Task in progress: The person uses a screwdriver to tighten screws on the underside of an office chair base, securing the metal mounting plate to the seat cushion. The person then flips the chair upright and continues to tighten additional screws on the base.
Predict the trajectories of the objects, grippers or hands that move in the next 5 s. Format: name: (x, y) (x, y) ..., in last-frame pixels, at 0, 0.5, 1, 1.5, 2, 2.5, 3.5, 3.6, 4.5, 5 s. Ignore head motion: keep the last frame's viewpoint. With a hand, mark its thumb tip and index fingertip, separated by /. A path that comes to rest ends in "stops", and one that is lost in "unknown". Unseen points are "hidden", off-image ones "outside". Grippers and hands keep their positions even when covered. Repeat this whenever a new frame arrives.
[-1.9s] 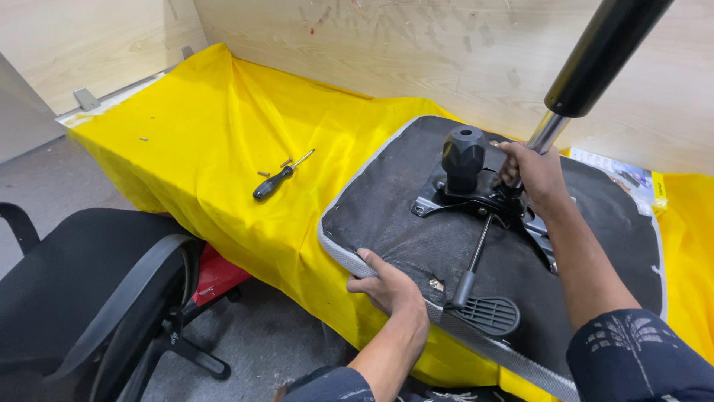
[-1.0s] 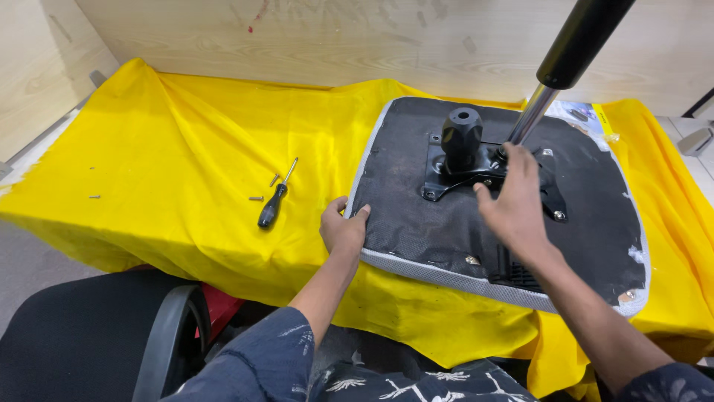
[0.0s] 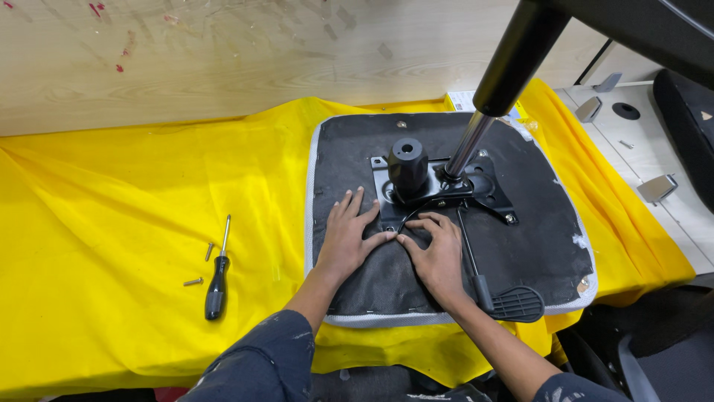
left hand: (394, 237)/(377, 203) (389, 234)/(375, 203) (387, 235)/(378, 212) (388, 234)/(379, 220) (387, 232)/(377, 220) (392, 233)/(377, 210) (391, 233)/(380, 214) (391, 233)/(380, 215) (391, 235)/(380, 215) (384, 240)/(375, 217)
right hand: (401, 239)/(410, 226) (399, 236)/(405, 229) (399, 237)/(403, 232) (402, 233)/(411, 222) (399, 232)/(412, 217) (405, 217)/(417, 216) stops

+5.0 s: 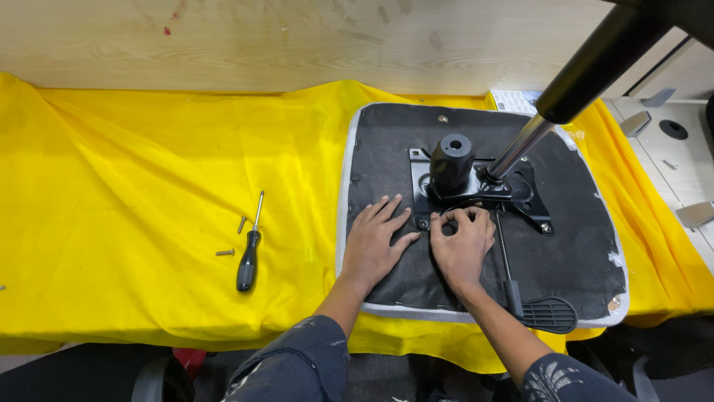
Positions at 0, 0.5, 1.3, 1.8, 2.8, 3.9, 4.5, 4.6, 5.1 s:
black-handled screwdriver: (252, 243) (252, 243) (252, 243) (252, 243) (368, 189) (497, 199) (506, 208) stops
metal screw: (225, 252) (225, 252) (225, 252) (223, 254) (286, 225) (430, 223) stops
left hand: (415, 235)/(406, 210) (412, 236)/(412, 218) (327, 227)/(318, 203) (233, 259)/(228, 253) (295, 221)/(292, 215) (424, 220)/(423, 217) (426, 222)/(431, 217) (424, 218)/(429, 214) (422, 217)/(425, 212)
right hand: (432, 217)/(441, 225) (430, 220)/(438, 224) (369, 260)/(380, 241) (263, 293)/(242, 265) (380, 189)/(387, 178) (477, 202)/(484, 193) (484, 209)/(492, 203) stops

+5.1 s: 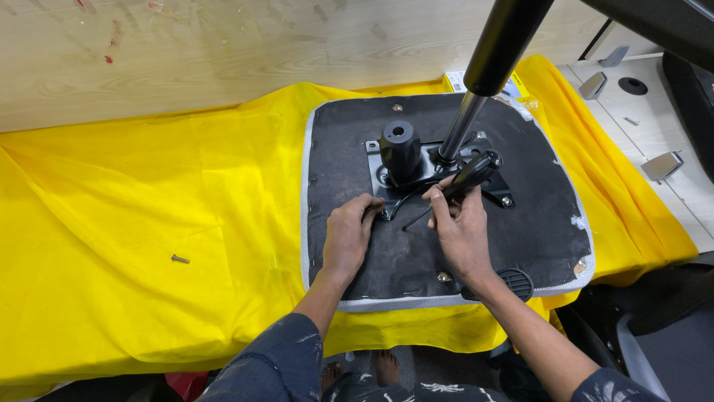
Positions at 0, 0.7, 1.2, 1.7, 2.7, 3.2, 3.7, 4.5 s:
black-handled screwdriver: (454, 189) (456, 187) (455, 188) (455, 185) (451, 170) (430, 154) (423, 157) (406, 159)
left hand: (378, 208)/(381, 204) (384, 214)/(385, 209) (388, 215)/(382, 202) (383, 214)/(377, 196) (385, 215)/(377, 189) (384, 212)/(378, 192) stops
right hand: (433, 192)/(441, 185) (434, 192)/(441, 186) (433, 193)/(441, 187) (434, 192)/(441, 185) (440, 177)/(441, 160) (416, 166)/(424, 142) (407, 170)/(416, 146) (417, 141)/(400, 109)

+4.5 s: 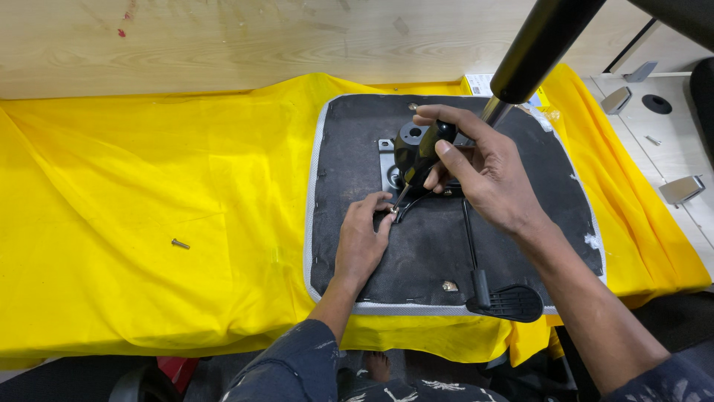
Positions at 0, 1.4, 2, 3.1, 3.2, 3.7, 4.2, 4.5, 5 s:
black-handled screwdriver: (423, 164) (418, 166) (411, 164) (412, 174) (412, 172) (413, 163) (413, 163) (414, 166) (416, 159)
right hand: (437, 147)/(422, 112) (403, 142)/(429, 130) (427, 143)/(402, 120) (421, 162)/(407, 136) (431, 161)/(401, 134) (420, 148)/(402, 126) (419, 152)/(410, 122) (412, 154)/(423, 129) (426, 144)/(409, 122)

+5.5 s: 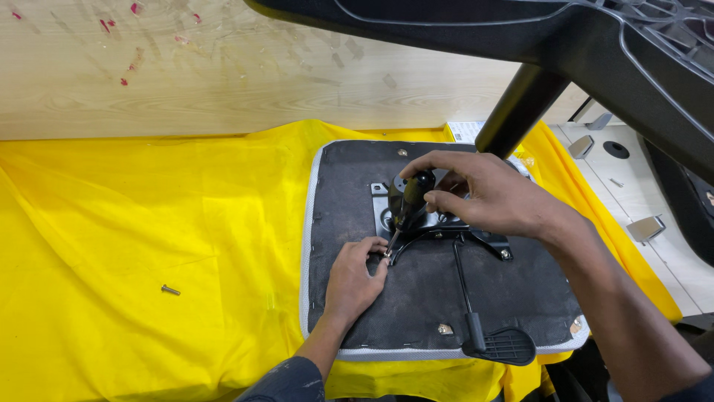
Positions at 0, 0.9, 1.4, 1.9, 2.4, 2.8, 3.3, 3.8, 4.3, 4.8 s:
right hand: (422, 203)/(403, 175) (397, 209)/(393, 179) (398, 201)/(416, 181) (396, 200)/(411, 181) (396, 203)/(408, 178) (407, 205)/(391, 179) (402, 204)/(390, 173) (416, 198)/(401, 170) (412, 196)/(399, 173) (409, 201)/(410, 180)

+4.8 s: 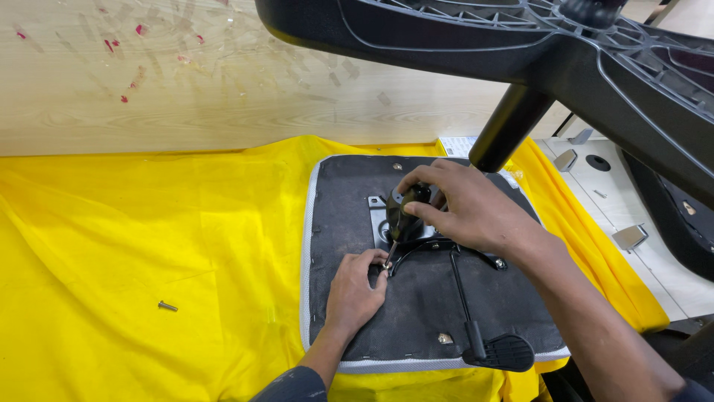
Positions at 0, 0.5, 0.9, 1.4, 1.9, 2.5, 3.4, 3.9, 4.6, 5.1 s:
right hand: (408, 214)/(408, 193) (416, 219)/(414, 195) (413, 217)/(408, 189) (414, 208)/(424, 191) (409, 225)/(417, 196) (416, 223)/(411, 193) (415, 222)/(405, 193) (419, 211)/(418, 187) (414, 214)/(419, 179) (410, 219)/(407, 193)

